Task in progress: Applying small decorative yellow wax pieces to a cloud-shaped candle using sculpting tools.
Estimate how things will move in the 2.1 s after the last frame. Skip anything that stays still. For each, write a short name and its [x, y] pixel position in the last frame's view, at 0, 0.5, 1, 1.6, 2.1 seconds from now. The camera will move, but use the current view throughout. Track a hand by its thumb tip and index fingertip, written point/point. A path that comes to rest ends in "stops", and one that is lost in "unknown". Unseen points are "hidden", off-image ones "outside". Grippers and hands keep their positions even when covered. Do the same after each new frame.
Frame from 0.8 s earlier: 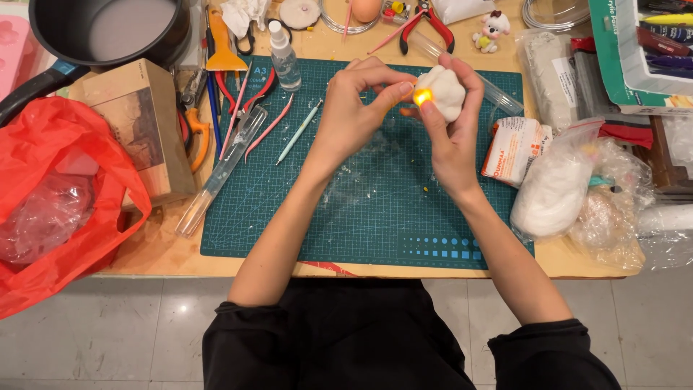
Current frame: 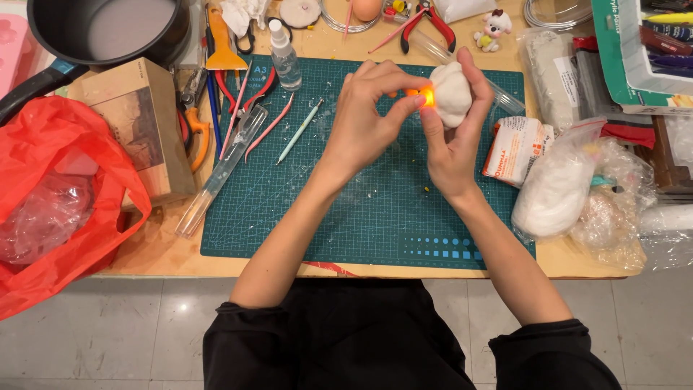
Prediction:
white cloud-shaped candle with glowing yellow light: [448, 94] [444, 94] [435, 101] [406, 124] [408, 123]
left hand: [423, 102]/[427, 87] [421, 107]/[421, 95] [407, 85]/[412, 65] [410, 100]/[407, 95] [410, 103]/[405, 97]
right hand: [426, 110]/[466, 67] [427, 108]/[458, 68] [446, 96]/[443, 63] [425, 100]/[395, 108] [426, 100]/[395, 107]

